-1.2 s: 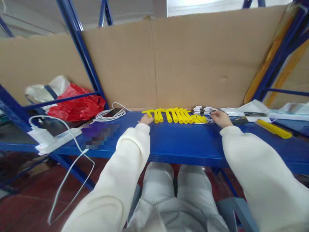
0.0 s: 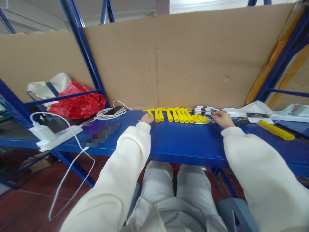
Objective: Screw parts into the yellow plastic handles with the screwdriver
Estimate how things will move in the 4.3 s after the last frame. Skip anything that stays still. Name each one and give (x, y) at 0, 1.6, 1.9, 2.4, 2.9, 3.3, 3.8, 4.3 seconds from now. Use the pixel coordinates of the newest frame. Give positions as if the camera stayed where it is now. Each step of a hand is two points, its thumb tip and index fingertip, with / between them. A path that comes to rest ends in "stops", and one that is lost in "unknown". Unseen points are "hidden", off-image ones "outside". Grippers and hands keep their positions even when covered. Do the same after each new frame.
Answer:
yellow plastic scraper handle: (150, 113) (150, 109) (147, 107) (155, 103) (167, 103) (179, 112) (175, 115) (172, 114)
left hand: (153, 118)/(152, 116) (148, 110)/(150, 111) (147, 108)/(149, 108) (153, 105)/(154, 104) (163, 104)/(165, 103) (175, 114)/(177, 111) (171, 119)/(172, 116) (171, 115)/(171, 113)
right hand: (213, 116)/(212, 116) (212, 116)/(211, 115) (212, 116)/(211, 115) (202, 111)/(200, 109) (187, 107)/(187, 104) (196, 106)/(194, 106) (185, 113)/(182, 110) (180, 114)/(178, 113)

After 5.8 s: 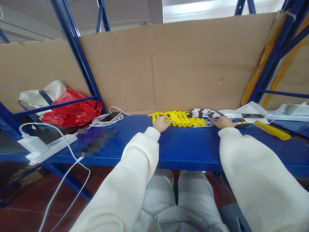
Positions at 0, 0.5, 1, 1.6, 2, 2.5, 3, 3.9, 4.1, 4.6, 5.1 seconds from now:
metal scraper blade: (212, 120) (212, 120) (212, 119) (183, 110) (177, 117) (177, 119) (178, 118) stops
left hand: (171, 121)/(171, 119) (171, 121)/(171, 119) (171, 122)/(170, 119) (171, 120)/(170, 118) (172, 121)/(171, 120) (171, 122)/(171, 119) (172, 122)/(172, 120) (172, 122)/(177, 119) stops
right hand: (209, 119)/(216, 121) (209, 120)/(215, 121) (211, 119)/(213, 121) (186, 111)/(190, 112) (175, 117)/(182, 119) (176, 121)/(180, 122) (178, 121)/(181, 123) (175, 119)/(181, 123) (175, 119)/(181, 123) (174, 121)/(181, 125) (177, 121)/(180, 122)

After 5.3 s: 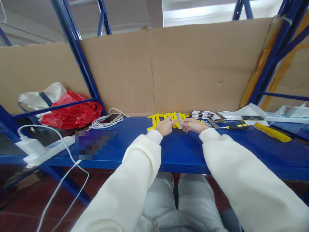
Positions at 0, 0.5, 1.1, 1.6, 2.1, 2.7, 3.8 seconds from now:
yellow plastic clamp plate: hidden hidden hidden (201, 123) (201, 123) (201, 123) (196, 111)
right hand: (178, 124)/(181, 125) (177, 124)/(181, 125) (180, 120)/(182, 123) (203, 124)/(205, 121) (205, 123)/(204, 121) (204, 123)/(202, 122) (200, 110)/(200, 110)

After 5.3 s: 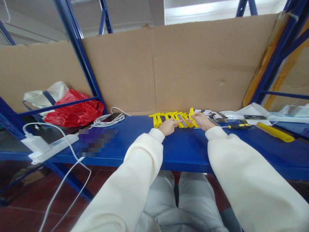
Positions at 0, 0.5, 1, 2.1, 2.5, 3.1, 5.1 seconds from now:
yellow plastic clamp plate: (192, 116) (187, 118) (182, 120) (183, 120) (183, 120) (182, 120) (183, 124)
left hand: (176, 124)/(181, 121) (176, 125)/(181, 121) (178, 126)/(180, 113) (177, 124)/(182, 119) (177, 124)/(181, 121) (176, 124)/(180, 121) (178, 126)/(184, 123)

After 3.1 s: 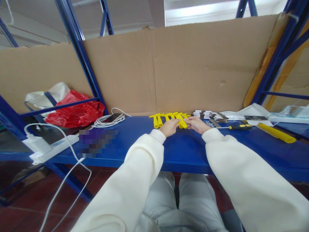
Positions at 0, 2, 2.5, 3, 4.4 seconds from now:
small metal screw: hidden hidden hidden (204, 119) (187, 120)
left hand: (176, 125)/(180, 122) (178, 127)/(184, 123) stops

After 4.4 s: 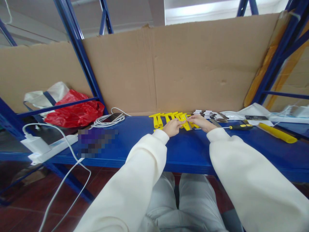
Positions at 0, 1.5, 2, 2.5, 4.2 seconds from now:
yellow plastic scraper handle: (180, 126) (168, 119) (169, 128) stops
metal scraper blade: (189, 124) (172, 103) (175, 114) stops
yellow plastic clamp plate: (186, 124) (170, 106) (174, 117) stops
left hand: (180, 125)/(186, 123) (173, 113)/(172, 113) (177, 124)/(175, 121) stops
right hand: (184, 120)/(186, 121) (209, 121)/(211, 121) (212, 123)/(212, 124) unknown

